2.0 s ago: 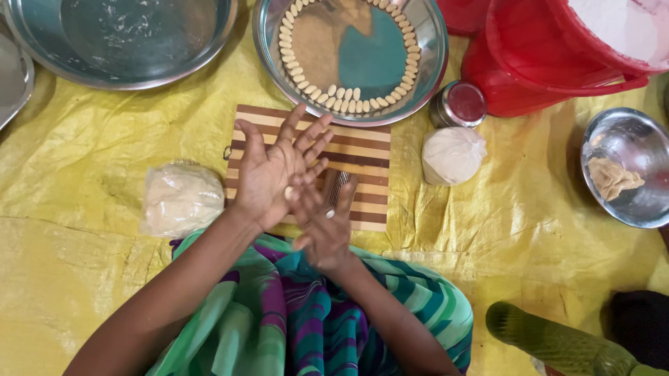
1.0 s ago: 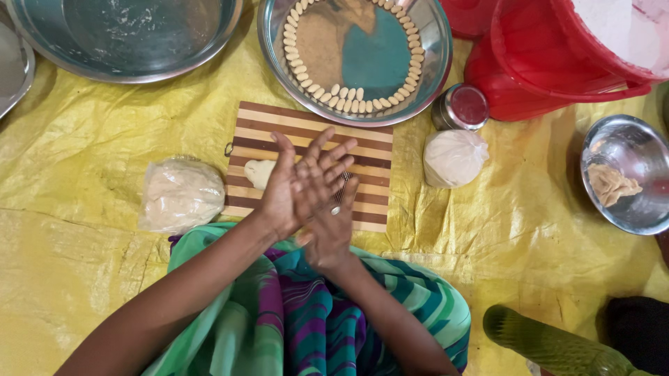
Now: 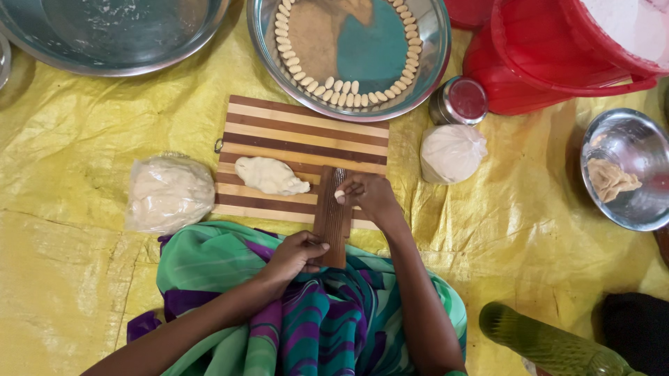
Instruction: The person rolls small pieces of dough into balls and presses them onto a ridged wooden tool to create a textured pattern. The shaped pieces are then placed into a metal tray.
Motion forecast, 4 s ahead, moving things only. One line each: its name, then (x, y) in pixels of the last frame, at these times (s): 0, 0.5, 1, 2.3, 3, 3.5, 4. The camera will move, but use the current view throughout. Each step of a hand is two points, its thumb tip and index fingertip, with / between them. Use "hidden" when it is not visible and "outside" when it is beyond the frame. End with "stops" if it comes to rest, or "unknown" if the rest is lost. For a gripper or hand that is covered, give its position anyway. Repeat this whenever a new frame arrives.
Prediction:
ridged wooden paddle: (332, 216) (334, 219) (331, 218) (325, 220) (309, 216) stops
small dough piece: (340, 195) (337, 199) (336, 195) (337, 170) (348, 122) (355, 94) (354, 95)
left hand: (326, 246)/(323, 245) (330, 247)/(326, 246) (326, 246)/(324, 247) (313, 263)/(309, 249) (241, 216)/(246, 216) (225, 209)/(234, 211) (225, 210)/(235, 210)
right hand: (340, 203)/(341, 192) (334, 203)/(338, 193) (337, 196)/(349, 179) (339, 176)/(343, 165) (373, 97)/(368, 93) (363, 103)/(365, 99) (366, 103)/(364, 95)

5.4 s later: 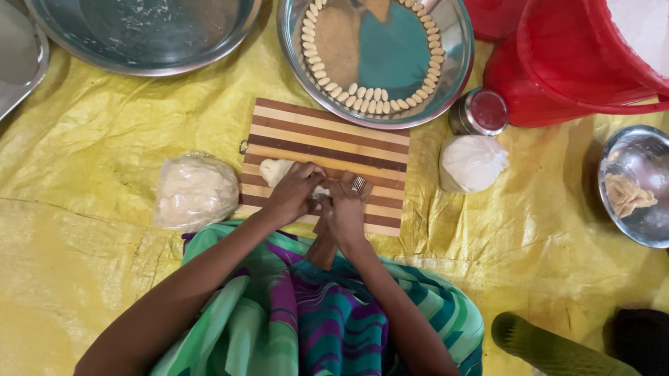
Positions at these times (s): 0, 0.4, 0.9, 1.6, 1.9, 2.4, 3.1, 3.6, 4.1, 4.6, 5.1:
small dough piece: hidden hidden (322, 190) (346, 181) (334, 181) hidden hidden hidden hidden hidden hidden
oblong lump of dough: (289, 178) (289, 174) (284, 170) (289, 168) (327, 151) stops
left hand: (312, 204)/(324, 181) (314, 199)/(324, 185) (312, 197)/(320, 185) (321, 188)/(319, 193) (313, 164)/(321, 159) (312, 168)/(325, 156) (383, 151)/(427, 106) (389, 129)/(431, 72) (364, 130)/(414, 78) (336, 120)/(392, 82) (337, 136)/(385, 91)
right hand: (323, 196)/(323, 183) (324, 190)/(324, 182) (322, 190)/(323, 187) (343, 185)/(340, 173) (339, 187)/(338, 175) (320, 194)/(311, 185) (473, 302)/(472, 148) (547, 313)/(528, 112) (517, 258)/(496, 89) (481, 222)/(480, 88) (439, 246)/(429, 115)

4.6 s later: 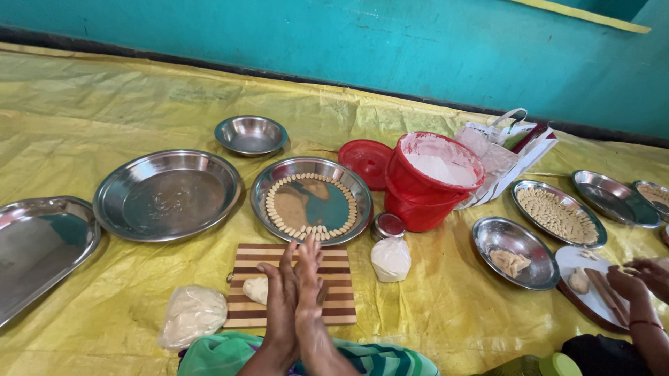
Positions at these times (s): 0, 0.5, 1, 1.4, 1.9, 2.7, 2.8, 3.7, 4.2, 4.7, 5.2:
ridged wooden paddle: (321, 292) (321, 292) (321, 292) (321, 292) (321, 292) (321, 292) (297, 293) (304, 305) (306, 319) (305, 327) (308, 345)
small dough piece: hidden hidden hidden hidden hidden (319, 310) (326, 307) (316, 344) (316, 347) (315, 337) (320, 327)
left hand: (264, 270)/(297, 246) (264, 277)/(294, 251) (275, 281)/(306, 255) (285, 277)/(313, 258) (273, 283)/(301, 264) outside/(275, 375) outside outside outside outside outside
right hand: (319, 287)/(317, 236) (311, 309)/(305, 253) (321, 301)/(317, 251) (310, 301)/(311, 258) (323, 313)/(313, 259) (323, 308)/(314, 304) (327, 306)/(321, 307) (313, 351)/(313, 341) (314, 353)/(322, 331) (313, 334)/(322, 315) (326, 323)/(326, 321)

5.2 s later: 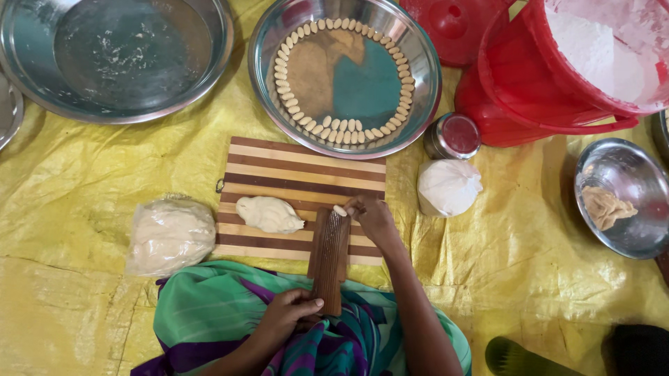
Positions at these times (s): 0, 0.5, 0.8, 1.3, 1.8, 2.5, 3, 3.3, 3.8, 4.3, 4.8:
ridged wooden paddle: (329, 261) (324, 265) (319, 271) stops
small dough piece: (340, 211) (343, 199) (342, 198) (337, 204) (373, 138) (364, 138) (358, 136) stops
left hand: (319, 301)/(319, 303) (304, 312)/(305, 308) (290, 308)/(294, 302) (231, 250)/(242, 251) (220, 247)/(232, 249) (217, 248)/(229, 250) (287, 248)/(295, 215) (299, 243)/(308, 200) (294, 241)/(310, 209) (303, 242)/(307, 216) (303, 244)/(304, 212)
right hand: (348, 209)/(348, 206) (351, 212)/(356, 203) (349, 206)/(350, 192) (338, 207)/(341, 199) (378, 138)/(377, 131) (371, 136)/(366, 128) (312, 240)/(314, 226) (302, 240)/(302, 223) (303, 239)/(302, 225) (309, 230)/(302, 227) (305, 238)/(299, 225)

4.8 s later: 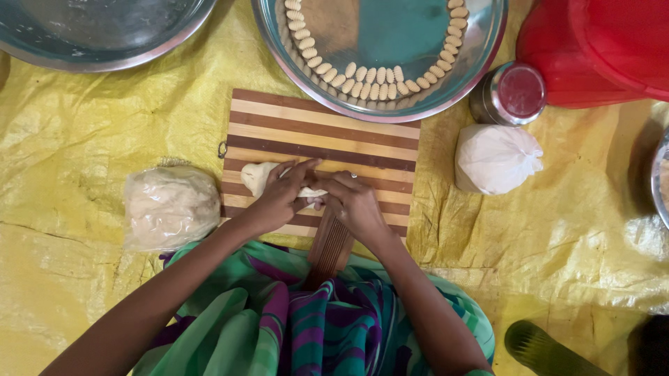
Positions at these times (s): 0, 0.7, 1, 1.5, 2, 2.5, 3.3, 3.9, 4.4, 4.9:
small dough piece: hidden (325, 190) (325, 190) (355, 171) (358, 171) (353, 167) (354, 168) (358, 166) stops
left hand: (316, 199)/(319, 162) (317, 189)/(317, 187) (316, 190)/(316, 187) (316, 196)/(317, 198) stops
right hand: (320, 197)/(312, 183) (318, 197)/(323, 180) (329, 192)/(324, 183) (352, 168)/(342, 159) (355, 166)/(349, 163) (354, 166)/(352, 157) (353, 166)/(350, 164) (354, 166)/(351, 161) (365, 157)/(351, 148) (355, 163)/(353, 159)

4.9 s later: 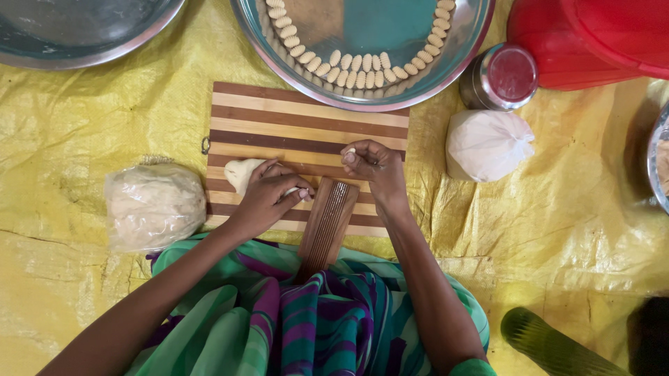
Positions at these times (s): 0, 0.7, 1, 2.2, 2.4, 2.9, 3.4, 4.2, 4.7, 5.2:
ridged wooden paddle: (327, 229) (327, 229) (331, 230) (328, 230) (327, 235) (324, 230) (324, 231) (337, 242) (332, 244) (332, 243)
small dough piece: (349, 154) (345, 158) (350, 160) (368, 167) (363, 167) (342, 197) (359, 188) (341, 217) (338, 214) (339, 206)
left hand: (305, 193)/(310, 192) (292, 255)/(285, 241) (298, 254)/(306, 239) (297, 257)/(309, 237) (304, 267)/(311, 244) (308, 266)/(312, 253) (311, 249)/(314, 242) (342, 280)/(350, 277) (334, 282)/(342, 277) (331, 283)/(340, 280)
right hand: (345, 155)/(343, 151) (347, 159)/(343, 150) (352, 160)/(346, 151) (369, 173)/(360, 159) (372, 172)/(358, 156) (340, 201)/(341, 191) (359, 197)/(359, 178) (341, 224)/(345, 211) (339, 220)/(344, 194) (344, 204)/(348, 184)

